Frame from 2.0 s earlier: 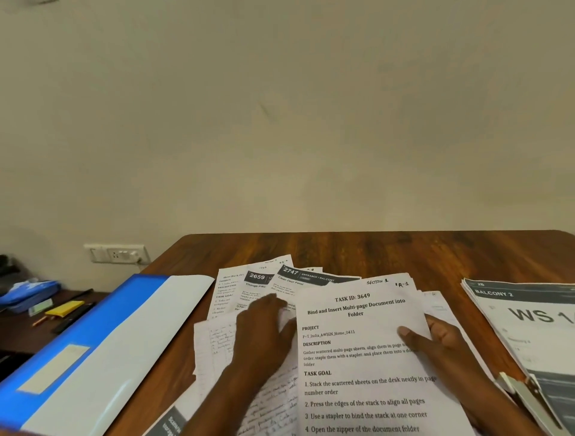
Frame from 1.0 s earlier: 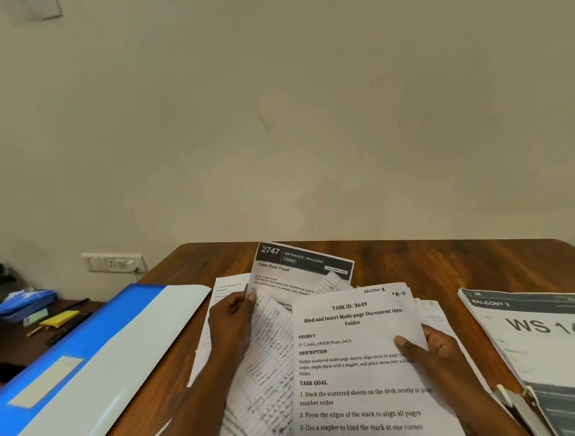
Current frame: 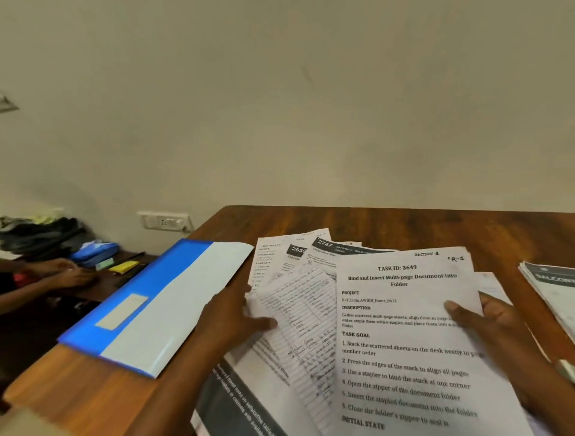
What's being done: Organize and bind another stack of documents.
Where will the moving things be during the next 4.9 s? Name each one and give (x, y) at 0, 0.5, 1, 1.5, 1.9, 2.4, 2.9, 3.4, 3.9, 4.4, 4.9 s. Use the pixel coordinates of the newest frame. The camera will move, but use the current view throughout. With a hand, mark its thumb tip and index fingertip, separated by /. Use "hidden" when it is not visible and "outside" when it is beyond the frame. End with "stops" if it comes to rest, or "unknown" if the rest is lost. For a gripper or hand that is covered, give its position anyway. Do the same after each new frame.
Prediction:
paper stack with Task ID 3649 cover: (415, 351) (416, 351) (415, 350) (417, 357) (418, 348) (418, 343) (418, 340) (429, 331) (454, 328) (497, 296) (481, 293)
handwritten lined sheet: (304, 324) (301, 328) (300, 330) (240, 323) (208, 332) (238, 306) stops
printed sheet 3414: (252, 396) (252, 396) (252, 396) (252, 396) (252, 396) (305, 384) (291, 310) (312, 302) (363, 319) (358, 308) (309, 305)
left hand: (280, 320)/(253, 287) (298, 318)/(269, 281) (265, 278)/(254, 247) (209, 273)/(218, 267) (308, 299)/(286, 251) (322, 291)/(310, 268) (262, 216)/(264, 222) (254, 213)/(256, 212) (289, 236)/(290, 231) (290, 236)/(291, 233) (263, 246)/(264, 248)
right hand: (447, 306)/(441, 296) (452, 309)/(443, 298) (451, 304)/(440, 290) (460, 311)/(440, 288) (455, 305)/(446, 288) (457, 302)/(447, 288) (452, 296)/(448, 289) (467, 299)/(457, 289) (472, 295)/(465, 282) (552, 281)/(552, 273) (554, 278)/(555, 271)

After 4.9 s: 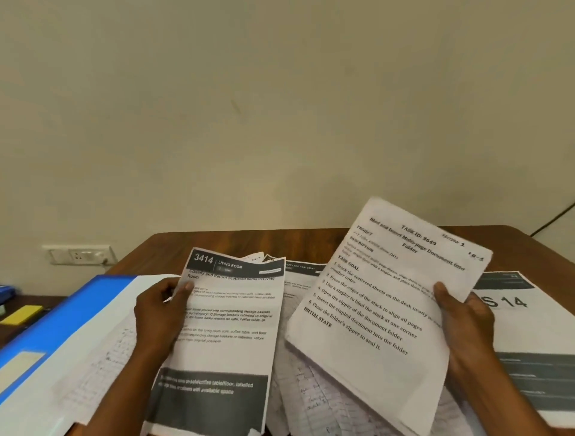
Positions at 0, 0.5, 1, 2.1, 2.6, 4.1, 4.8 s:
paper stack with Task ID 3649 cover: (388, 304) (352, 332) (342, 346) (335, 365) (334, 350) (330, 356) (332, 347)
printed sheet 3414: (225, 340) (239, 329) (256, 337) (303, 261) (265, 266) hidden hidden
left hand: (188, 279)/(190, 281) (233, 275)/(233, 275) (265, 290)/(265, 287) (271, 289)/(271, 287) (272, 289)/(281, 289) (290, 309)/(295, 298) (299, 317)/(297, 310)
right hand: (436, 285)/(437, 279) (387, 301)/(383, 290) (377, 305)/(374, 301) (360, 315)/(368, 315) (368, 312)/(377, 295) (364, 308)/(367, 313) (370, 309)/(365, 300)

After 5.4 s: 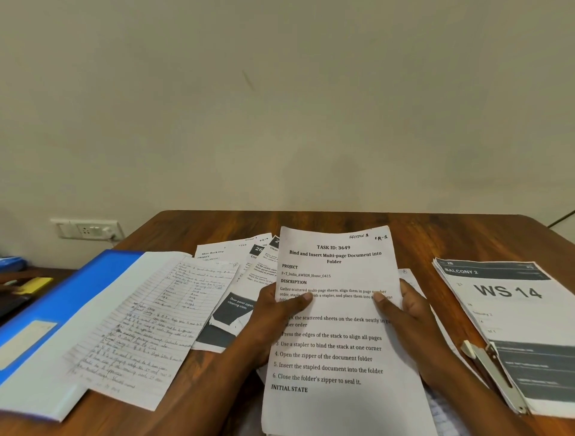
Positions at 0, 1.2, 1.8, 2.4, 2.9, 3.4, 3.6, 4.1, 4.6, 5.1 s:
paper stack with Task ID 3649 cover: (340, 328) (374, 323) (373, 327) (373, 327) (372, 322) (373, 305) (380, 296) (396, 286) (404, 280) (398, 283)
printed sheet 2747: (265, 265) (265, 265) (268, 276) (266, 278) (251, 255) (197, 228) (212, 239) (260, 254) (286, 272) (284, 274)
left hand: (309, 299)/(307, 292) (276, 284)/(257, 263) (284, 291)/(245, 279) (282, 296)/(245, 269) (232, 263)/(232, 264) (188, 256)/(183, 256) (207, 263)/(203, 259) (244, 273)/(244, 266) (257, 280)/(258, 271) (259, 283)/(261, 274)
right hand: (372, 288)/(371, 278) (411, 290)/(407, 279) (407, 291)/(405, 284) (408, 292)/(406, 286) (406, 291)/(404, 285) (411, 273)/(412, 269) (422, 273)/(419, 268) (431, 280)/(430, 271) stops

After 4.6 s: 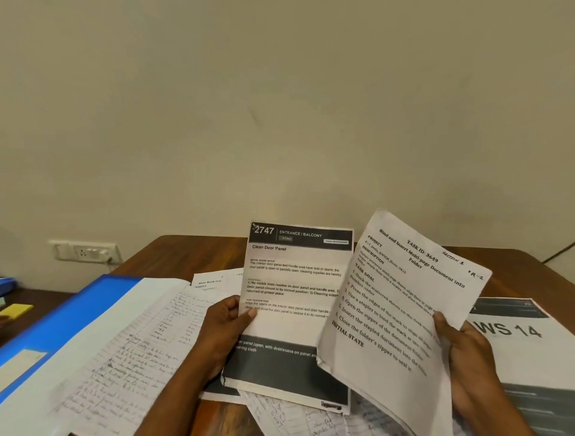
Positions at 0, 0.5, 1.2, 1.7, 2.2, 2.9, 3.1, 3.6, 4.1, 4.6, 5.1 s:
paper stack with Task ID 3649 cover: (404, 316) (398, 319) (371, 337) (364, 341) (360, 340) (359, 343) (361, 344) (376, 342) (373, 345) (376, 344) (383, 339)
printed sheet 2747: (292, 315) (290, 317) (297, 310) (296, 297) hidden hidden hidden hidden hidden hidden hidden
printed sheet 2659: (220, 391) (220, 391) (220, 391) (220, 391) (220, 391) (220, 391) (220, 391) (220, 391) (269, 316) (272, 308) (255, 307)
left hand: (256, 312)/(257, 302) (258, 314)/(260, 305) (294, 325)/(296, 315) (294, 321)/(306, 316) (307, 335)/(313, 321) (325, 338)/(314, 308) (326, 340)/(316, 308) (314, 323)/(303, 302) (276, 323)/(237, 299) (254, 313)/(245, 301) (219, 298)/(220, 294)
right hand: (434, 314)/(427, 307) (432, 316)/(426, 310) (412, 319)/(414, 303) (404, 322)/(405, 307) (393, 317)/(401, 296) (394, 319)/(401, 297) (397, 327)/(400, 306) (415, 322)/(417, 306) (413, 325)/(415, 307) (413, 326)/(415, 307) (419, 325)/(422, 308)

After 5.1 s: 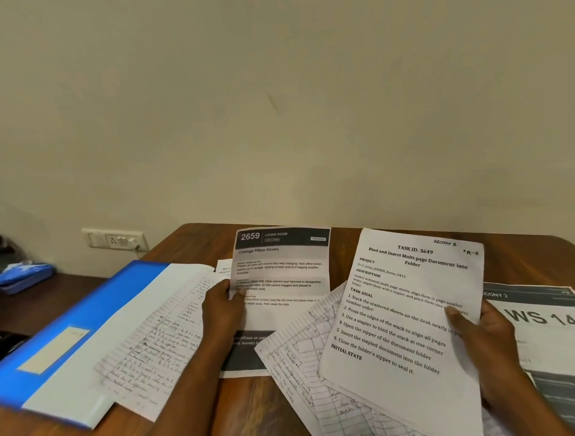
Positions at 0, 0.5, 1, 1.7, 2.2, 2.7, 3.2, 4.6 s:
paper stack with Task ID 3649 cover: (408, 325) (409, 321) (409, 320) (433, 310) (427, 311) (420, 315) (400, 325) (384, 335)
printed sheet 2659: (279, 292) (272, 291) (245, 264) (289, 295) (299, 306) (309, 309) (312, 317) hidden
left hand: (243, 283)/(244, 279) (238, 288)/(243, 284) (208, 276)/(206, 267) (253, 283)/(253, 276) (264, 289)/(265, 281) (277, 290)/(278, 284) (308, 304)/(310, 296) (353, 326)/(351, 311)
right hand: (447, 312)/(450, 295) (447, 311)/(448, 300) (455, 294)/(452, 293) (464, 302)/(455, 281) (464, 305)/(454, 284) (451, 308)/(436, 284) (435, 314)/(430, 290) (422, 311)/(434, 296)

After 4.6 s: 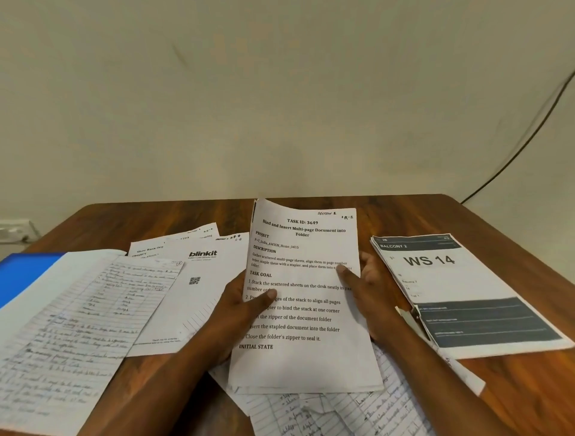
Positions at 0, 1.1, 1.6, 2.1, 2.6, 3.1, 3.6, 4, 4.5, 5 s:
paper stack with Task ID 3649 cover: (304, 295) (309, 293) (308, 297) (308, 295) (311, 295) (312, 297) (311, 297) (313, 296) (315, 288) (322, 271)
handwritten lined sheet: (81, 340) (81, 340) (81, 340) (81, 340) (81, 340) (82, 333) (66, 340) (42, 342) stops
white blinkit sheet with QR code: (190, 295) (190, 295) (190, 295) (190, 295) (207, 273) (231, 269) (221, 271) (220, 268) (210, 241) (180, 217)
left hand: (273, 291)/(272, 277) (276, 290)/(271, 276) (278, 299)/(277, 284) (276, 290)/(269, 273) (229, 274)/(195, 268) (221, 275)/(207, 258) (227, 283)/(184, 276) (226, 282)/(188, 275) (171, 254)/(173, 254) (135, 249)/(140, 251)
right hand: (336, 268)/(347, 254) (340, 267)/(342, 249) (329, 264)/(336, 247) (326, 271)/(332, 256) (330, 267)/(332, 256) (337, 269)/(335, 255) (335, 272)/(334, 255) (339, 270)/(337, 258) (342, 267)/(343, 251) (351, 263)/(351, 246)

